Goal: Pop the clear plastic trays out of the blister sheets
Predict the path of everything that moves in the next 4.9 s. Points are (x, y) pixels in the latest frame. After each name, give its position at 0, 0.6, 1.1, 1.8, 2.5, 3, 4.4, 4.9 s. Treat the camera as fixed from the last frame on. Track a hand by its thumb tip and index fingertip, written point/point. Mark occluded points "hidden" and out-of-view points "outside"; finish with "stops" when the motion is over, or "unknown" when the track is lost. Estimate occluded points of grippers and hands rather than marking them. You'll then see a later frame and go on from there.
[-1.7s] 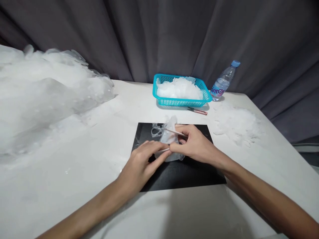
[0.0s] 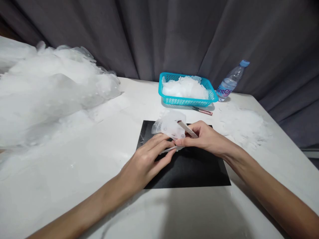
white flat craft knife: (188, 129) (183, 146) (192, 128) (188, 126) (186, 134) (184, 138) (183, 134) (188, 134)
torn clear blister sheet: (168, 125) (173, 135) (178, 125) (174, 132) stops
stack of clear plastic trays: (168, 149) (172, 156) (174, 156) (172, 154) (167, 152) (171, 155) (166, 147) (167, 149)
left hand: (171, 153)/(176, 149) (177, 164)/(178, 168) (175, 161)/(183, 162) (172, 159)/(178, 157) (177, 151)/(171, 149) (178, 152)/(175, 149) (170, 147)/(166, 148) (176, 148)/(168, 144)
right hand: (175, 145)/(188, 148) (184, 155)/(189, 153) (183, 137)/(188, 138) (178, 138)/(184, 143) (177, 145)/(178, 150) (178, 147)/(180, 152) (179, 136)/(180, 140) (178, 147)/(184, 148)

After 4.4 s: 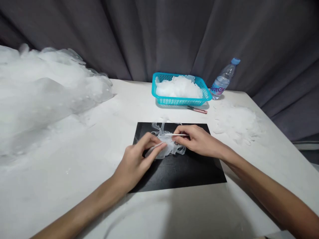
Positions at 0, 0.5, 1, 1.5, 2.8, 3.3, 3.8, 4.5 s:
white flat craft knife: (177, 135) (181, 135) (178, 140) (184, 129) (253, 104) (180, 131) (210, 110) (196, 136)
torn clear blister sheet: (169, 137) (169, 136) (168, 136) (171, 138) (174, 146) (173, 150) (175, 140) (175, 143)
stack of clear plastic trays: (160, 149) (161, 150) (164, 157) (168, 157) (168, 145) (163, 154) (156, 149) (164, 147)
left hand: (164, 149)/(160, 150) (170, 150)/(162, 146) (172, 153)/(168, 150) (173, 159)/(172, 157) (167, 152)/(170, 137) (160, 158)/(164, 149) (163, 138)/(154, 143) (164, 150)/(162, 143)
right hand: (173, 137)/(175, 141) (171, 148)/(178, 149) (173, 152)/(177, 154) (186, 136)/(184, 138) (247, 106)/(256, 110) (177, 136)/(176, 129) (204, 115)/(211, 117) (184, 125)/(183, 133)

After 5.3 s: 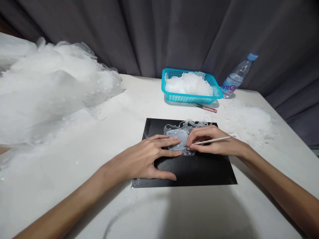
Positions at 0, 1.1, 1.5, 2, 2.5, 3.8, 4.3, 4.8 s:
white flat craft knife: (210, 141) (205, 148) (205, 151) (206, 155) (212, 154) (202, 163) (200, 163) (229, 113)
torn clear blister sheet: (183, 132) (185, 131) (185, 130) (186, 130) (188, 131) (186, 128) (187, 128) (195, 129)
stack of clear plastic trays: (175, 139) (175, 139) (175, 138) (177, 137) (177, 138) (173, 134) (173, 133) (197, 115)
left hand: (175, 179)/(185, 155) (173, 172)/(185, 153) (172, 171)/(185, 153) (172, 170)/(184, 155) (167, 166)/(186, 153) (176, 145)/(170, 153) (177, 142)/(173, 149) (166, 141)/(162, 147)
right hand: (191, 148)/(189, 149) (188, 153)/(185, 153) (188, 153)/(184, 154) (188, 154)/(184, 156) (194, 152)/(193, 160) (182, 146)/(174, 141) (181, 147)/(175, 145) (206, 107)/(206, 111)

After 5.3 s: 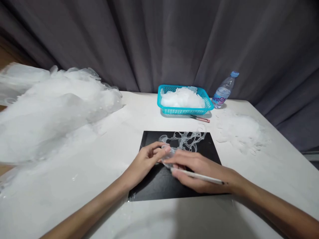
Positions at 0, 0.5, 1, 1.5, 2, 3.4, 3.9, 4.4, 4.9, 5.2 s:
white flat craft knife: (198, 176) (195, 161) (196, 161) (190, 154) (193, 150) (206, 138) (227, 126) (252, 109) (232, 111) (223, 115)
torn clear blister sheet: (183, 141) (185, 142) (185, 143) (177, 152) (183, 146) (191, 144) (213, 133) hidden hidden hidden
stack of clear plastic trays: (169, 157) (170, 168) (169, 170) (180, 176) (170, 157) (172, 169) (170, 164) (161, 151) (162, 93) hidden
left hand: (169, 147)/(170, 150) (175, 161)/(171, 159) (173, 165)/(169, 167) (174, 182)/(182, 186) (168, 150)/(162, 152) (180, 169)/(174, 168) (175, 164)/(174, 161) (165, 144)/(164, 145) (170, 94)/(165, 93) (148, 104)/(145, 100)
right hand: (175, 175)/(164, 170) (175, 155)/(173, 160) (174, 159)/(178, 163) (185, 145)/(187, 150) (180, 148)/(181, 151) (195, 134)/(192, 128) (210, 125)/(212, 129) (244, 108)/(251, 104) (227, 110)/(230, 106) (221, 112)/(223, 108)

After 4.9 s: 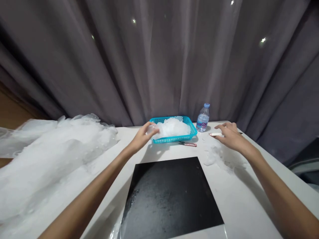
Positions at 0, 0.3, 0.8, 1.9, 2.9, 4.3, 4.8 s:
white flat craft knife: (216, 135) (209, 139) (194, 172) (190, 201) outside (186, 181) (187, 186)
clear blister sheet with rows of trays: hidden hidden hidden (152, 213) (173, 210) (179, 211) (179, 211)
single clear plastic tray: hidden hidden hidden (154, 173) (162, 177) stops
left hand: (159, 129)/(157, 128) (143, 139)/(140, 135) (102, 169)/(103, 170) (173, 181)/(176, 182) (166, 201)/(171, 190) (168, 202)/(168, 178) (168, 200)/(170, 178)
right hand: (211, 134)/(214, 130) (206, 137)/(208, 133) (193, 165)/(193, 164) (180, 189)/(187, 193) outside (171, 186)/(171, 187) (174, 190)/(172, 190)

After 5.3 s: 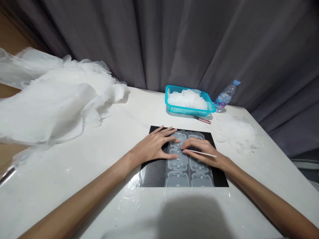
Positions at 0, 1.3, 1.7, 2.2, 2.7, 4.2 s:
white flat craft knife: (199, 153) (200, 162) (203, 138) (214, 135) (204, 138) (189, 126)
single clear plastic tray: (179, 139) (179, 139) (181, 134) (186, 127) (178, 147) (183, 147)
left hand: (179, 159)/(179, 141) (178, 158)/(179, 141) (178, 155)/(176, 123) (171, 130)/(174, 142) (178, 143)/(177, 139) (177, 145)/(175, 149)
right hand: (186, 152)/(183, 152) (184, 152)/(179, 150) (189, 131)/(185, 133) (192, 130)/(187, 132) (190, 122)/(181, 129) (184, 120)/(184, 121)

